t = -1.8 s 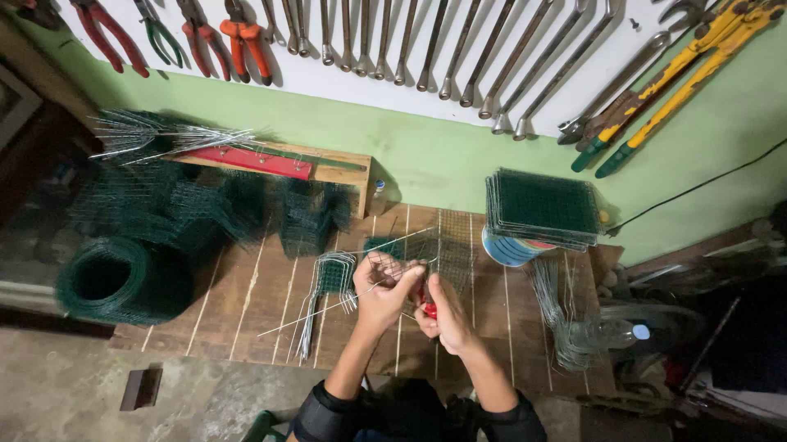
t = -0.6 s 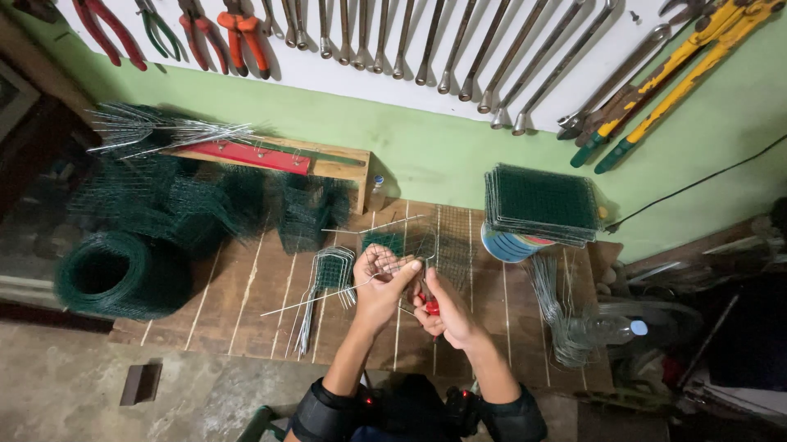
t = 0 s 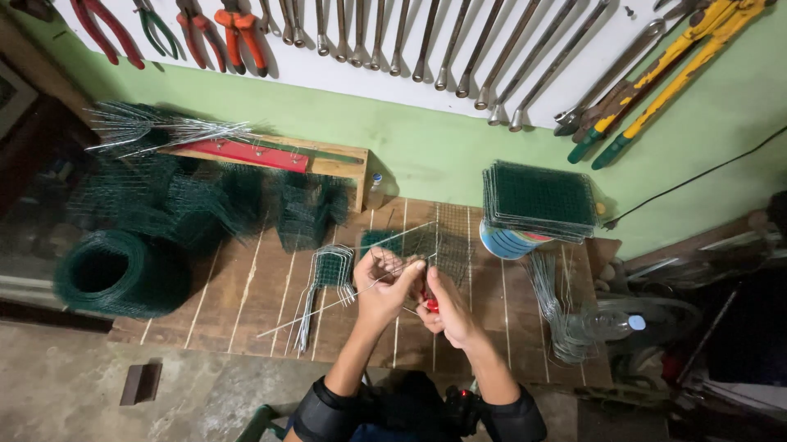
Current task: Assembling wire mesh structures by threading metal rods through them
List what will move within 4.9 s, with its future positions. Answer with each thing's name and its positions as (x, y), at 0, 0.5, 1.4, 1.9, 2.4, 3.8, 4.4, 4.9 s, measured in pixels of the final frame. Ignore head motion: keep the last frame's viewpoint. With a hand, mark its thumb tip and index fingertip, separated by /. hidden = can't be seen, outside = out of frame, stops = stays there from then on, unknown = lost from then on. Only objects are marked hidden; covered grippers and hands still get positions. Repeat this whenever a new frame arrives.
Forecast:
red-handled pliers: (429, 298) (430, 300) (437, 272) (457, 253) (447, 255) (439, 272) (447, 270) (443, 261)
bent wire frame with mesh piece: (401, 249) (401, 253) (391, 232) (404, 226) (402, 219) (399, 226) (398, 228) (398, 235)
left hand: (418, 264)/(396, 268) (416, 265)/(393, 269) (403, 257)/(381, 255) (399, 251)/(380, 231) (400, 252)/(387, 233) (405, 256)/(380, 228) (405, 259)/(388, 230) (413, 259)/(400, 240)
right hand: (437, 268)/(423, 293) (436, 270)/(421, 298) (434, 264)/(427, 259) (440, 239)/(437, 233) (434, 251)/(427, 244) (419, 257)/(428, 248) (418, 261)/(432, 253) (425, 257)/(423, 257)

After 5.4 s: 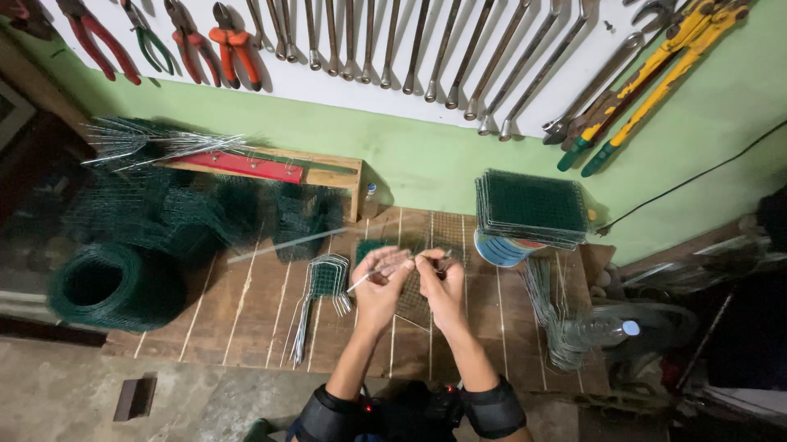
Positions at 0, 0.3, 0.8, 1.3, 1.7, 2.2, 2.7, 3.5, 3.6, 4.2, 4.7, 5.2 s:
red-handled pliers: (441, 264) (438, 266) (419, 279) (412, 293) (414, 291) (415, 288) (441, 258) (418, 268) (417, 269) (416, 274) (426, 275) (447, 269)
bent wire frame with mesh piece: (393, 242) (392, 240) (385, 238) (385, 249) (387, 241) (387, 246) (391, 242) (385, 249) (384, 251) (381, 258) (386, 249) (397, 246)
left hand: (409, 266)/(398, 249) (405, 263)/(395, 249) (400, 260)/(388, 253) (402, 262)/(386, 262) (403, 260)/(389, 257) (400, 264)/(386, 261) (399, 268)/(390, 246) (403, 273)/(383, 270) (402, 273)/(383, 271) (401, 275)/(379, 273) (398, 267)/(384, 252) (405, 272)/(400, 258)
right hand: (419, 258)/(417, 263) (417, 261)/(415, 267) (420, 270)/(411, 275) (420, 264)/(408, 283) (421, 264)/(408, 280) (413, 282)/(412, 267) (413, 273)/(429, 252) (413, 270)/(417, 271) (411, 272)/(419, 275) (414, 274)/(410, 270) (423, 270)/(425, 270) (430, 263)/(429, 258)

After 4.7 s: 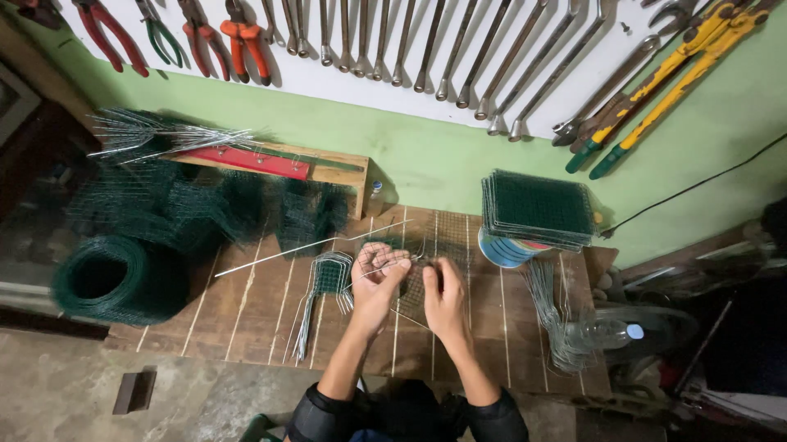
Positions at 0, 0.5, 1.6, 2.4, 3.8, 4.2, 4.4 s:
red-handled pliers: (432, 273) (452, 267) (467, 258) (463, 267) (458, 266) (464, 274) (447, 288)
bent wire frame with mesh piece: (391, 246) (402, 243) (407, 251) (413, 243) (414, 243) (420, 243) (408, 249)
left hand: (404, 264)/(389, 248) (410, 269)/(405, 255) (410, 274)/(408, 265) (391, 257)/(379, 246) (389, 254)/(375, 245) (369, 249)/(391, 231) (401, 259)/(382, 227)
right hand: (428, 267)/(430, 267) (436, 261)/(435, 255) (445, 252)/(443, 248) (447, 265)/(455, 245) (437, 263)/(438, 252) (445, 263)/(445, 266) (425, 279)/(424, 275)

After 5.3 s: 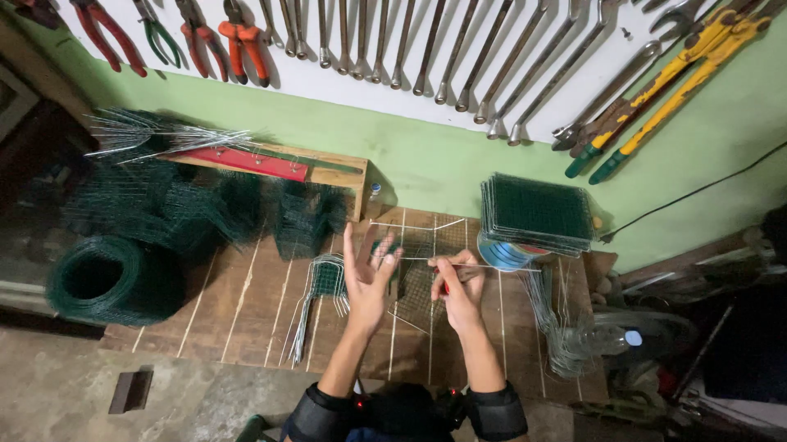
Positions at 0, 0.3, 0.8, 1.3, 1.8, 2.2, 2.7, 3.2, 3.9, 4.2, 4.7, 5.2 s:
red-handled pliers: (453, 280) (452, 278) (452, 277) (444, 271) (437, 271) (425, 272) (416, 279) (415, 276) (422, 263) (443, 254) (426, 259) (420, 275)
bent wire frame with mesh piece: (408, 242) (403, 238) (390, 238) (389, 239) (384, 246) (378, 247) (380, 242) (379, 243) (380, 239) (391, 241) (383, 237) (383, 250)
left hand: (390, 259)/(348, 224) (403, 260)/(368, 225) (407, 265)/(400, 239) (407, 264)/(399, 241) (406, 269)/(400, 251) (399, 266)/(392, 250) (403, 263)/(395, 245) (401, 263)/(394, 248) (402, 264)/(396, 247) (407, 268)/(400, 245) (403, 263)/(395, 243) (405, 266)/(400, 255)
right hand: (442, 261)/(448, 269) (438, 261)/(447, 267) (432, 264)/(439, 270) (421, 273)/(433, 262) (416, 268)/(432, 254) (418, 263)/(426, 250) (414, 268)/(405, 261) (413, 270)/(418, 259) (412, 269)/(416, 252) (420, 269)/(424, 245) (414, 265)/(422, 248) (415, 271)/(410, 266)

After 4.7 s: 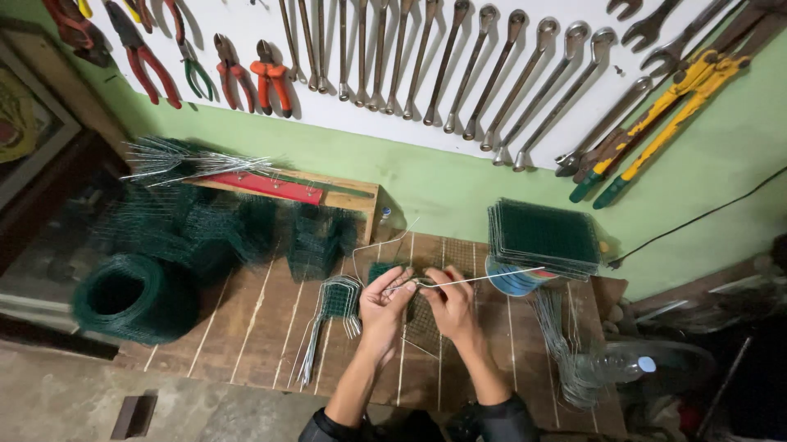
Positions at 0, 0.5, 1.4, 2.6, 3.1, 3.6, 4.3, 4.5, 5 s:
red-handled pliers: (433, 282) (426, 298) (454, 281) (468, 301) (486, 299) (485, 300) (455, 304) stops
bent wire frame with mesh piece: (391, 260) (391, 272) (411, 271) (434, 255) (448, 256) (445, 255) (442, 254) (443, 252) (446, 259)
left hand: (410, 286)/(402, 267) (412, 289)/(408, 278) (418, 295)/(418, 272) (441, 290)/(439, 253) (458, 291)/(454, 252) (453, 281)/(446, 254) (451, 278)/(448, 250) (450, 275)/(448, 249) (458, 282)/(456, 257)
right hand: (421, 287)/(429, 271) (422, 294)/(417, 290) (434, 300)/(443, 277) (471, 285)/(457, 280) (483, 280)/(473, 277) (477, 283)/(470, 278) (464, 293)/(454, 290) (463, 288)/(450, 302) (469, 289)/(454, 303)

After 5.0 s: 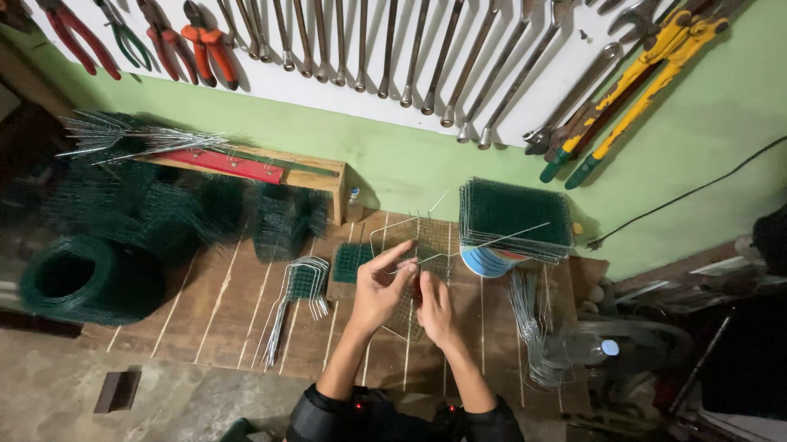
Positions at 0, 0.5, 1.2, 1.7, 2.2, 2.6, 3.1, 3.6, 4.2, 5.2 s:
red-handled pliers: (418, 289) (417, 299) (437, 268) (433, 266) (432, 269) (435, 271) (428, 273) (430, 275) (437, 283) (437, 294)
bent wire frame with mesh piece: (403, 243) (409, 255) (409, 245) (410, 246) (411, 248) (413, 247) (402, 246) (405, 248) (409, 270) (423, 280)
left hand: (411, 268)/(411, 242) (410, 270)/(415, 250) (404, 274)/(408, 242) (408, 273)/(410, 244) (410, 275)/(410, 246) (411, 275)/(412, 247) (410, 272)/(407, 249) (407, 276)/(404, 246) (418, 289)/(417, 273) (409, 291)/(420, 281)
right hand: (428, 274)/(414, 288) (427, 272)/(415, 293) (422, 279)/(433, 258) (420, 275)/(428, 257) (419, 277)/(426, 261) (420, 276)/(429, 259) (420, 272)/(420, 266) (421, 277)/(428, 268) (428, 289)/(421, 273) (429, 288)/(423, 295)

